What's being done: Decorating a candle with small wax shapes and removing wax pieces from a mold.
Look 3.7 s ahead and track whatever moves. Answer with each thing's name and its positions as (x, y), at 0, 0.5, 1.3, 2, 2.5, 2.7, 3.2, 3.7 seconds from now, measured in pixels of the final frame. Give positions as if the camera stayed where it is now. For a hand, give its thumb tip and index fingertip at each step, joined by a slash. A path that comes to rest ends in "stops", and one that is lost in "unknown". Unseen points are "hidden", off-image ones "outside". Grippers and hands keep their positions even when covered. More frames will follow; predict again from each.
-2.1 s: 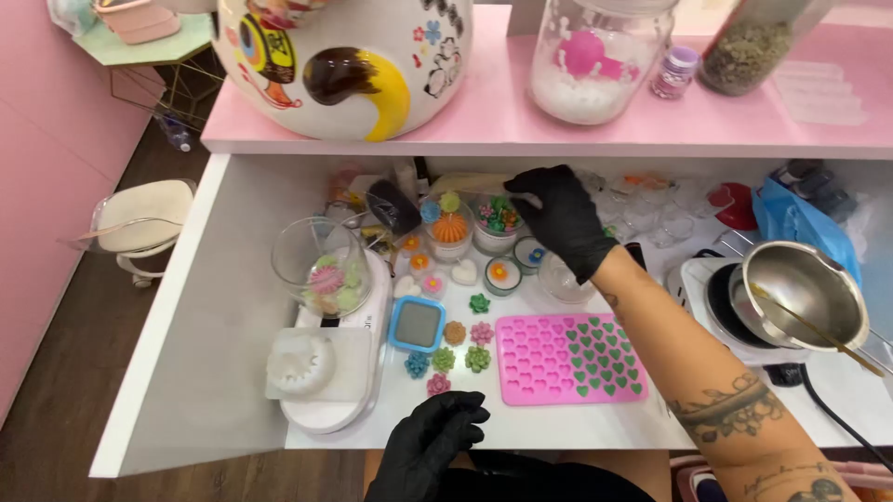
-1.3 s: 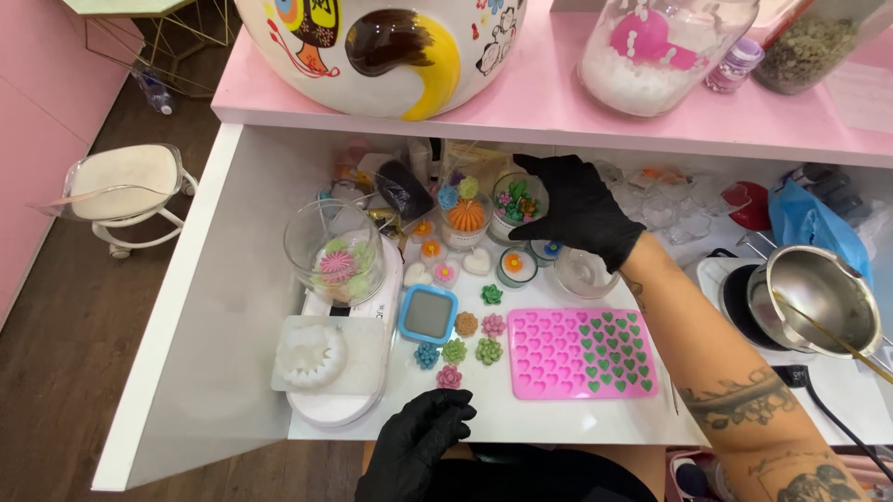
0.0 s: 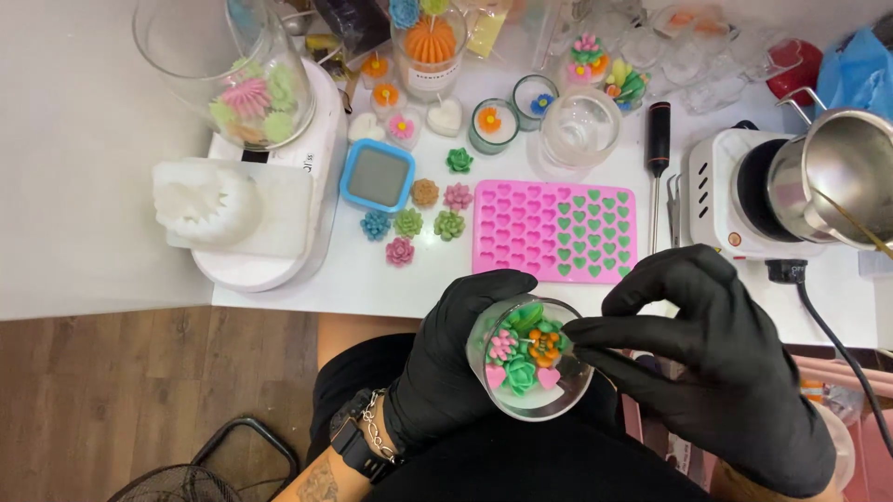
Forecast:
glass jar candle with succulents: (532, 358) (530, 348) (517, 344) (499, 344) (498, 346) (499, 346) (510, 337) (503, 316)
pink wax heart: (495, 375) (509, 365) (501, 362) hidden hidden hidden (498, 361) (677, 254)
pink wax heart: (548, 376) (550, 363) hidden hidden hidden hidden hidden (523, 337)
green wax rosette succulent: (520, 375) (526, 365) (518, 362) hidden hidden hidden hidden (496, 334)
orange and green wax succulent: (544, 346) (542, 337) hidden hidden hidden hidden hidden (517, 308)
left hand: (537, 381)/(524, 293) (535, 368)/(521, 286) (531, 368)/(520, 280) (528, 367)/(520, 286) (531, 375)/(519, 289) (525, 367)/(517, 290) (541, 374)/(516, 277) (531, 358)/(497, 261)
right hand: (591, 363)/(587, 324) (553, 342)/(555, 310) (538, 364)/(531, 343) (506, 362)/(510, 340) (504, 368)/(501, 343) (507, 364)/(508, 348) (521, 369)/(503, 349) (693, 244)/(688, 240)

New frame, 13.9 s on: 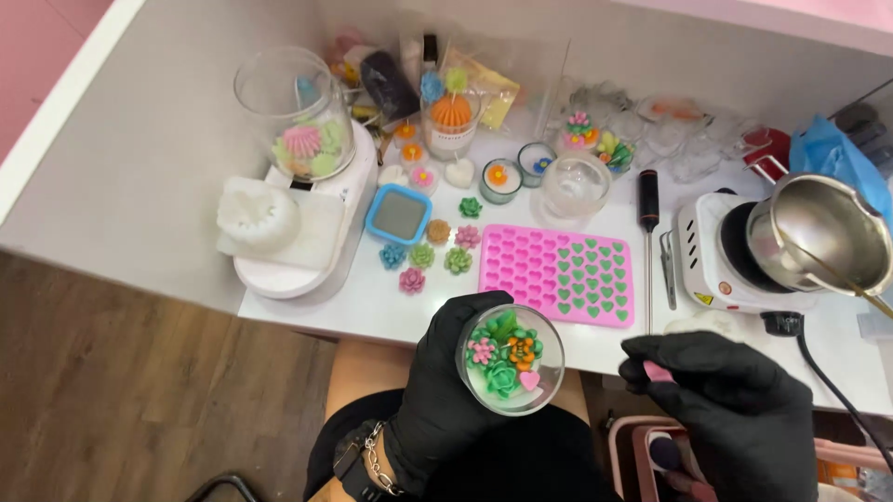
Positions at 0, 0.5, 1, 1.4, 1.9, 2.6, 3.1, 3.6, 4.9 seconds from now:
glass jar candle with succulents: (509, 360) (498, 381) (492, 381) (479, 384) (484, 381) (457, 350) (462, 355) (479, 370) (477, 372)
pink wax heart: (657, 372) (568, 388) (538, 384) (523, 383) (537, 372) hidden hidden hidden hidden
pink wax heart: (529, 379) (515, 391) (509, 392) (502, 385) (509, 390) (519, 209) (493, 213) stops
green wax rosette succulent: (501, 378) (493, 399) (492, 401) (483, 404) (483, 403) (459, 371) (460, 372) (477, 387) (482, 382)
orange and green wax succulent: (522, 350) (507, 365) (500, 366) (487, 365) (491, 367) (466, 339) (468, 340) (483, 354) (487, 352)
left hand: (536, 406)/(499, 307) (529, 408)/(471, 323) (525, 399)/(460, 336) (515, 401)/(451, 340) (527, 411)/(452, 335) (492, 376)/(436, 311) (492, 379)/(433, 308) (512, 394)/(444, 321) (511, 392)/(456, 323)
right hand: (653, 387)/(651, 356) (558, 400)/(543, 372) (524, 399)/(526, 383) (502, 394)/(516, 377) (517, 390)/(527, 378) (522, 214)/(530, 208) (512, 289)/(505, 270) (514, 360)/(496, 327) (499, 401)/(482, 366)

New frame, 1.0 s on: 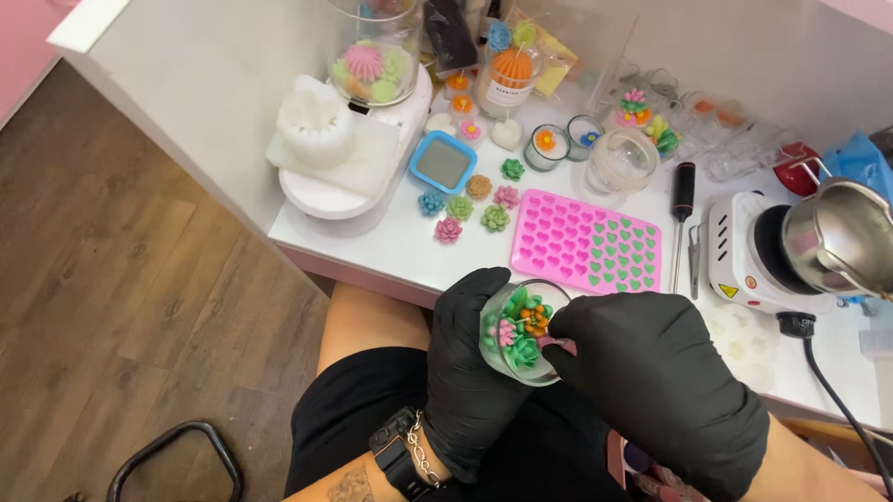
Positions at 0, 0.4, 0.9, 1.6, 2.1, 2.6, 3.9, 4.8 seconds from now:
glass jar candle with succulents: (526, 333) (516, 333) (520, 331) (487, 304) (492, 309) (508, 325) stops
pink wax heart: (546, 343) (535, 338) (540, 344) (556, 180) (542, 175) stops
green wax rosette succulent: (523, 353) (517, 353) (517, 352) (486, 325) (488, 326) (505, 341) stops
orange and green wax succulent: (536, 319) (525, 316) (529, 318) (497, 295) (499, 296) (515, 310) (517, 309) (522, 313)
left hand: (553, 357)/(503, 283) (545, 356)/(497, 284) (556, 367)/(497, 280) (519, 334)/(469, 263) (519, 337)/(469, 260) (536, 353)/(481, 272) (535, 352)/(491, 276) (542, 358)/(492, 274)
right hand: (553, 357)/(554, 343) (533, 348)/(547, 334) (548, 346)/(556, 338) (559, 187)/(566, 184) (553, 249)/(547, 232) (552, 315)/(538, 281) (525, 357)/(512, 322) (546, 358)/(529, 335)

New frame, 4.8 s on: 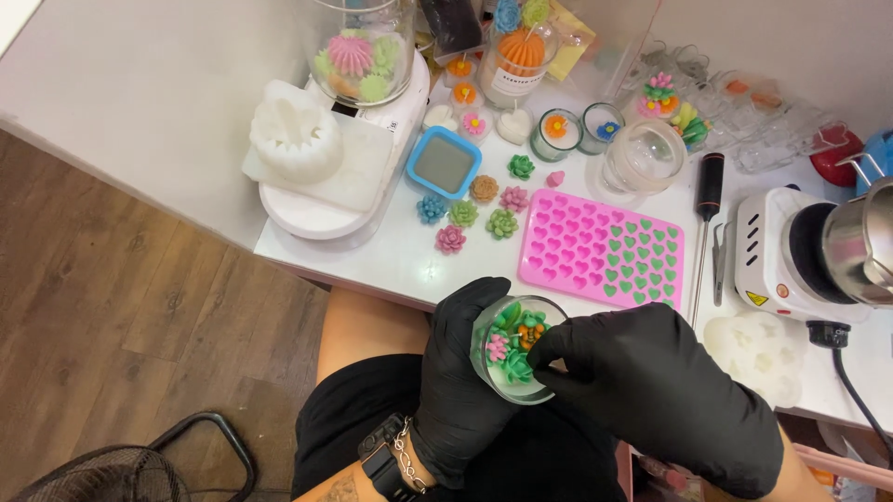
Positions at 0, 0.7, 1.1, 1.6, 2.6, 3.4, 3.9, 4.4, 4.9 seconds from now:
glass jar candle with succulents: (516, 350) (525, 358) (518, 353) (498, 334) (514, 346) (511, 343) (447, 317) (463, 334) (470, 336)
green wax succulent: (520, 167) (520, 167) (520, 167) (525, 153) (528, 367) (590, 332) (502, 293) (488, 291) (488, 291)
green wax rosette succulent: (518, 367) (519, 372) (516, 367) (488, 344) (516, 351) (508, 349) (446, 332) (461, 345) (496, 354)
orange and green wax succulent: (530, 333) (535, 344) (529, 341) (508, 320) (525, 328) (521, 326) (456, 301) (465, 309) (472, 313)
left hand: (550, 381)/(498, 292) (551, 394)/(507, 297) (550, 387)/(502, 294) (532, 367)/(480, 277) (542, 370)/(493, 281) (539, 371)/(486, 278) (493, 347)/(425, 261) (490, 343)/(421, 280) (502, 350)/(429, 283)
right hand: (555, 382)/(537, 356) (623, 318)/(613, 290) (528, 181)/(545, 166) (525, 163)/(546, 151) (538, 394)/(539, 353) (585, 367)/(586, 324) (502, 314)/(498, 284) (473, 364)/(484, 325) (528, 364)/(517, 330)

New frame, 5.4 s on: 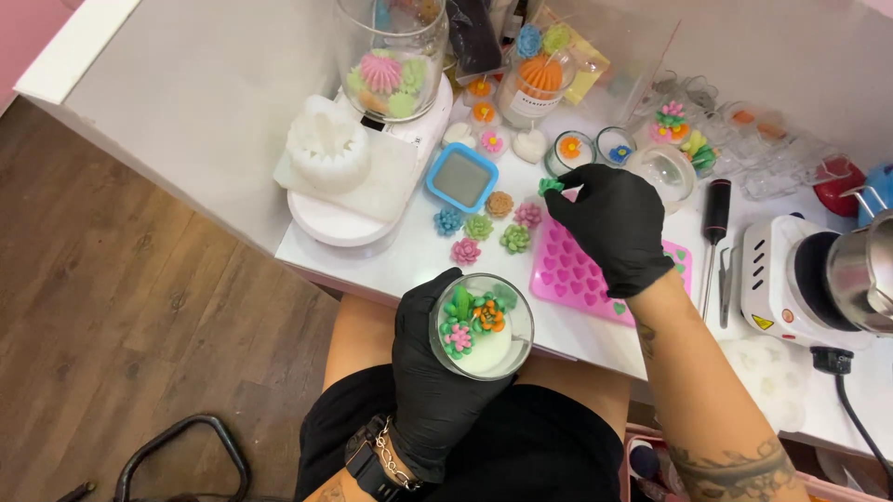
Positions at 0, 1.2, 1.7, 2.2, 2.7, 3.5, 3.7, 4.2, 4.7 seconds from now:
glass jar candle with succulents: (480, 328) (479, 345) (483, 350) (494, 353) (497, 358) (509, 358) stops
green wax succulent: (504, 294) (490, 369) (490, 367) (490, 375) (498, 385) (506, 381) (503, 377) stops
green wax rosette succulent: (551, 187) (526, 188) stops
orange and green wax succulent: (488, 315) (486, 324) (490, 327) (500, 337) (510, 351) (538, 364) (543, 359) (523, 343) (514, 343)
left hand: (520, 355)/(453, 276) (510, 368)/(450, 293) (515, 373)/(470, 300) (522, 381)/(470, 301) (537, 400)/(487, 302) (542, 403)/(487, 302) (542, 398)/(482, 299) (538, 393)/(491, 303) (545, 388)/(489, 301)
right hand: (551, 195)/(564, 184) (508, 391)/(495, 346) (504, 378)/(501, 331) (532, 354)/(516, 314) (524, 368)/(510, 340) (559, 389)/(527, 345) (565, 381)/(535, 338) (540, 369)/(521, 321) (542, 368)/(529, 337)

